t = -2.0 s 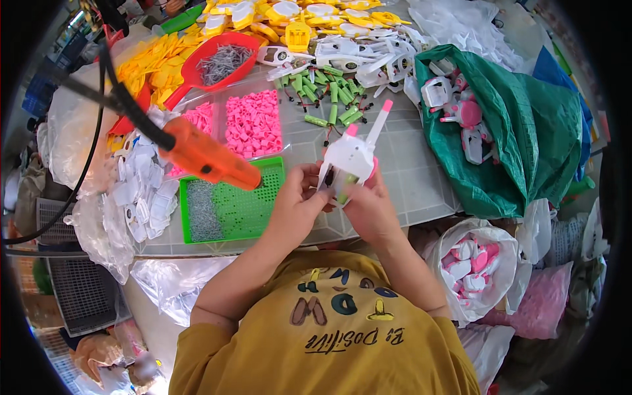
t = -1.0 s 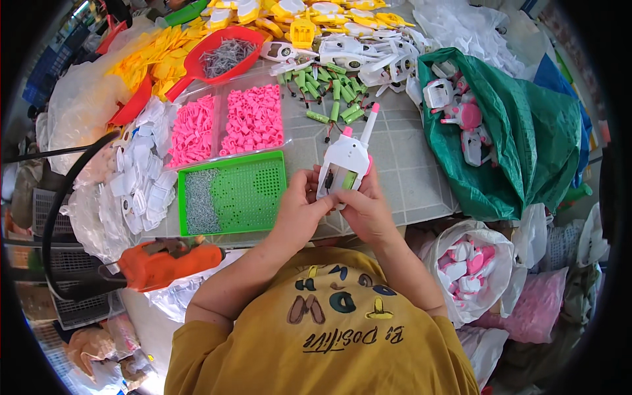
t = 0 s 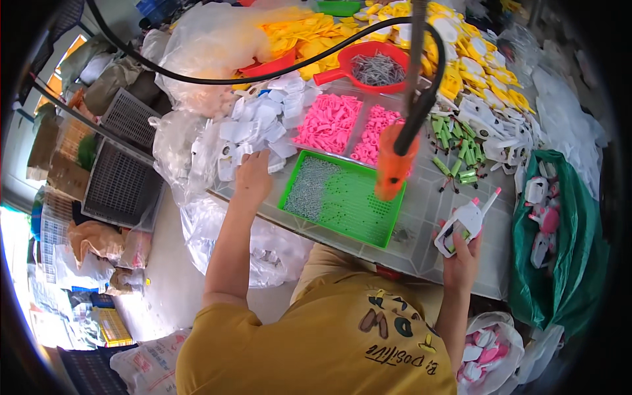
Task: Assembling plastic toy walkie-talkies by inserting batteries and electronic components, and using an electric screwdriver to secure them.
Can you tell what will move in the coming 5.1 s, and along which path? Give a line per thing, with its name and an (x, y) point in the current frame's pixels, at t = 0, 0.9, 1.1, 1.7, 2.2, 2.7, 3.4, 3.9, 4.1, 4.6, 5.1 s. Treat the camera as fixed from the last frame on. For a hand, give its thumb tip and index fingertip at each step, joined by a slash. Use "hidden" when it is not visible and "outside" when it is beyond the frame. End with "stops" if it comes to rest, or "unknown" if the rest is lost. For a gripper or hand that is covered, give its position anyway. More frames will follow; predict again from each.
white and pink toy walkie-talkie: (463, 225) (466, 228) (465, 231) (459, 237) (457, 236) (458, 232) (437, 240) (421, 227) stops
orange electric screwdriver: (395, 163) (395, 163) (395, 163) (395, 163) (395, 163) (395, 163) (395, 163) (399, 150) (389, 163) (377, 178) (371, 184)
white plastic battery cover: hidden hidden (365, 280) (443, 246) (447, 242) (447, 239) (428, 236) (409, 223) stops
left hand: (267, 168)/(266, 153) (270, 244)/(282, 234) (347, 277)/(358, 263) (428, 244)/(432, 231) (426, 242)/(430, 227) (424, 249)/(446, 227) (404, 248)/(416, 223) (403, 187)/(398, 146) (393, 193)/(407, 163) (401, 202)/(410, 185) (403, 206)/(412, 192)
right hand: (458, 234)/(471, 212) (453, 242)/(474, 213) (458, 240)/(474, 214) (484, 256)/(465, 218) (446, 244)/(463, 220) (476, 232)/(463, 213) (429, 251)/(441, 227) (408, 238)/(418, 220) (403, 241)/(415, 223) (406, 236)/(415, 221) (406, 236)/(415, 221)

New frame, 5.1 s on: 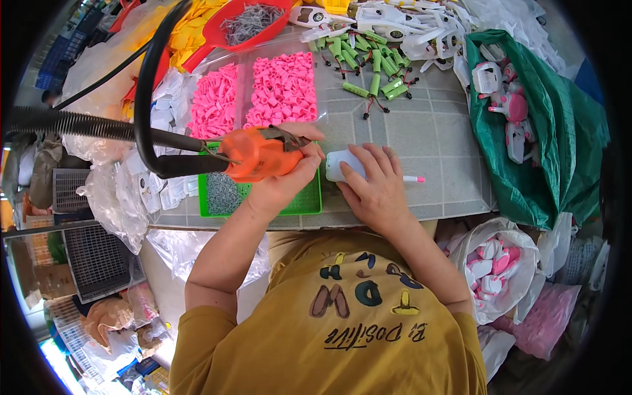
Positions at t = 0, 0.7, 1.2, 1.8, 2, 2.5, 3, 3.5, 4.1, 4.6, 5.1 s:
white and pink toy walkie-talkie: (354, 167) (353, 168) (352, 167) (400, 189) (412, 203) (522, 252) hidden hidden hidden hidden hidden
white and pink toy walkie-talkie: (516, 142) (516, 142) (516, 142) (516, 142) (516, 142) (516, 142) (516, 142) (508, 142) (482, 170) (444, 176) (437, 175)
orange electric screwdriver: (262, 154) (257, 152) (269, 150) (277, 330) stops
white plastic battery cover: (339, 166) (338, 167) (340, 166) (394, 183) (406, 197) hidden hidden hidden hidden hidden hidden
green battery with wire: (355, 90) (355, 90) (355, 90) (355, 90) (355, 90) (355, 90) (355, 90) (355, 90) (381, 119) (406, 151) (420, 180)
left hand: (314, 159)/(315, 140) (319, 157)/(312, 130) (327, 159)/(325, 140) (378, 192)/(390, 162) (392, 204)/(407, 178) (398, 206)/(418, 197) (404, 213)/(412, 207) (368, 137)/(369, 133) (375, 103)/(375, 96) (412, 159)/(418, 152) (424, 186)/(436, 176)
right hand: (344, 185)/(344, 166) (345, 185)/(345, 166) (346, 187)/(348, 159) (386, 205)/(402, 161) (398, 215)/(409, 178) (513, 251)/(534, 255) (530, 230)/(532, 235) (501, 135)/(524, 141) (485, 175)/(487, 147) (447, 176)/(452, 155) (440, 180)/(450, 160)

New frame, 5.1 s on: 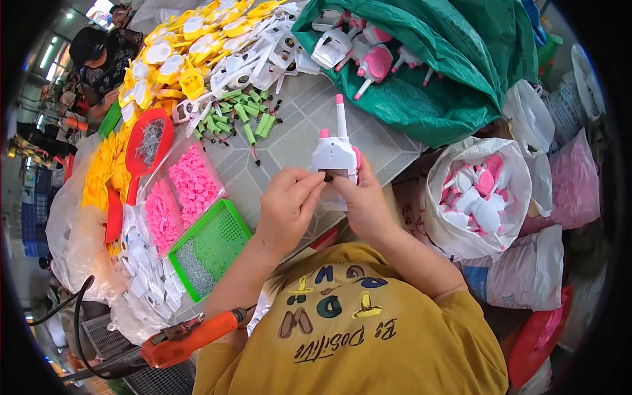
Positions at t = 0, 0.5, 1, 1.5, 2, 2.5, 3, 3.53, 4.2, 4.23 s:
green battery with wire: (308, 188) (304, 199) (303, 204) (303, 204) (303, 206) (303, 211) (306, 217) (307, 216) (315, 206) (315, 206)
left hand: (318, 188)/(319, 175) (315, 192)/(313, 183) (316, 191)/(313, 186) (316, 192)/(312, 187) (317, 192)/(313, 189) (316, 194)/(313, 187) (314, 197)/(309, 191) (318, 199)/(314, 192) (317, 199)/(318, 192) (319, 202)/(319, 192)
right hand: (332, 172)/(337, 147) (333, 170)/(341, 144) (330, 172)/(339, 150) (330, 177)/(344, 150) (331, 175)/(343, 149) (332, 177)/(342, 153) (329, 181)/(336, 158) (330, 183)/(340, 160) (331, 183)/(339, 153) (330, 183)/(339, 152)

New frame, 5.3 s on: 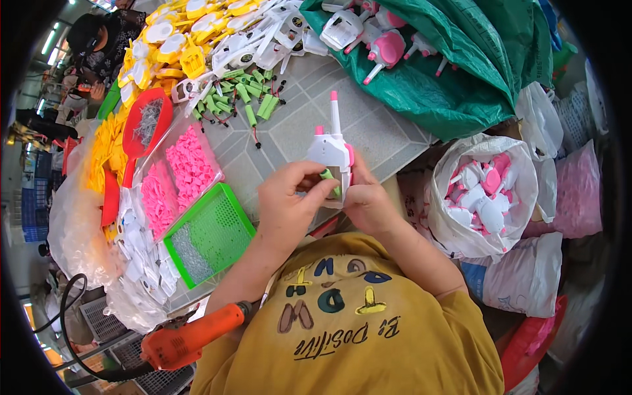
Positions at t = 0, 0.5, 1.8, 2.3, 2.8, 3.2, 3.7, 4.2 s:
white and pink toy walkie-talkie: (331, 163) (327, 166) (333, 179) (324, 183) (304, 167) (321, 162) (308, 160) (298, 169)
white plastic battery cover: hidden hidden hidden hidden hidden hidden (241, 277) (290, 185)
green battery with wire: (331, 182) (333, 187) hidden hidden (315, 179) (332, 171) (315, 176) hidden
left hand: (327, 181)/(319, 168) (330, 184)/(325, 175) (303, 164)/(297, 157) (296, 175)/(292, 159) (161, 204)/(149, 198) (155, 241)/(150, 232) (239, 290)/(222, 257) (305, 204)/(269, 182)
right hand: (345, 197)/(330, 141) (347, 199)/(326, 143) (335, 200)/(329, 161) (331, 199)/(321, 164) (304, 183)/(297, 144) (318, 174)/(311, 138) (304, 170)/(303, 133) (324, 150)/(297, 142)

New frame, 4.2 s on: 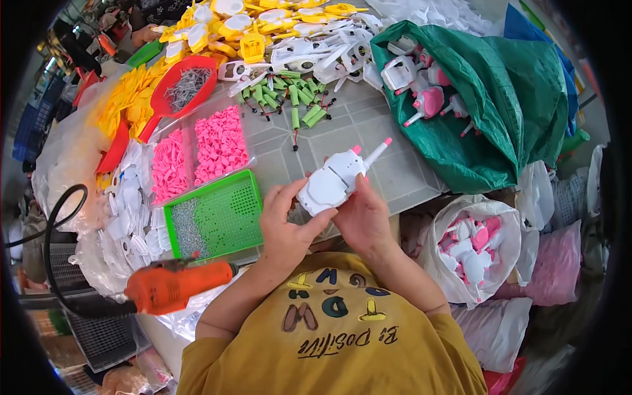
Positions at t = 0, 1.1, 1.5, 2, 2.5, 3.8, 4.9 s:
white and pink toy walkie-talkie: (335, 180) (303, 191) (303, 191) (299, 193) (298, 194) (308, 188) (481, 235)
orange electric screwdriver: (178, 285) (148, 187) (172, 202) (188, 218) (176, 238) (215, 295) (215, 295)
white plastic battery cover: (323, 192) (299, 205) (295, 202) (289, 205) (288, 205) (296, 189) hidden
left hand: (330, 213)/(305, 183) (199, 188)/(176, 166) (221, 206)/(204, 184) (230, 210)/(219, 197) (237, 219)/(223, 201) (284, 209)/(276, 177) (328, 214)/(335, 208)
right hand: (364, 171)/(338, 157) (298, 200)/(314, 168) (305, 203)/(331, 177) (299, 208)/(293, 196) (297, 223)/(291, 197) (302, 202)/(299, 172) (487, 233)/(494, 227)

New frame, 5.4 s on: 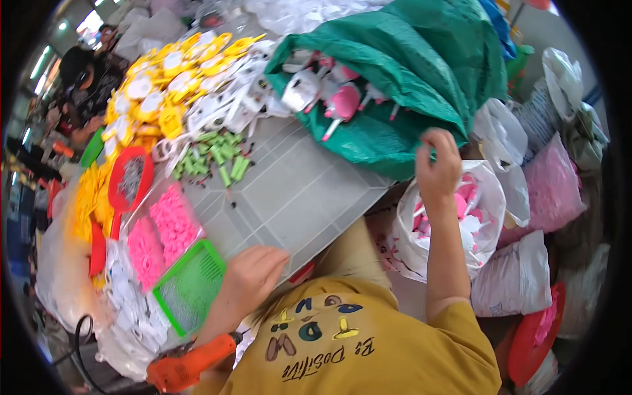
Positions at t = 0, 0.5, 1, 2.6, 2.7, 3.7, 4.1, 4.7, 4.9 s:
white and pink toy walkie-talkie: (344, 102) (347, 102) (314, 212) (302, 225) (302, 225) (311, 222) stops
green battery with wire: (225, 176) (225, 176) (236, 197) (273, 235) (273, 235) (276, 239) (288, 238) stops
left hand: (281, 262)/(283, 254) (227, 207)/(231, 197) (243, 199)/(245, 193) (279, 234)/(276, 229) (279, 234)/(276, 228) (283, 241)/(279, 234) (294, 243)/(294, 233) (289, 247)/(291, 238) (292, 248)/(294, 237)
right hand: (426, 145)/(425, 138) (354, 116)/(340, 91) (329, 195)/(304, 191) (297, 228)/(301, 204) (297, 228)/(300, 205) (302, 222)/(307, 200) (303, 221)/(308, 199) (304, 223)/(311, 202) (304, 221)/(312, 206)

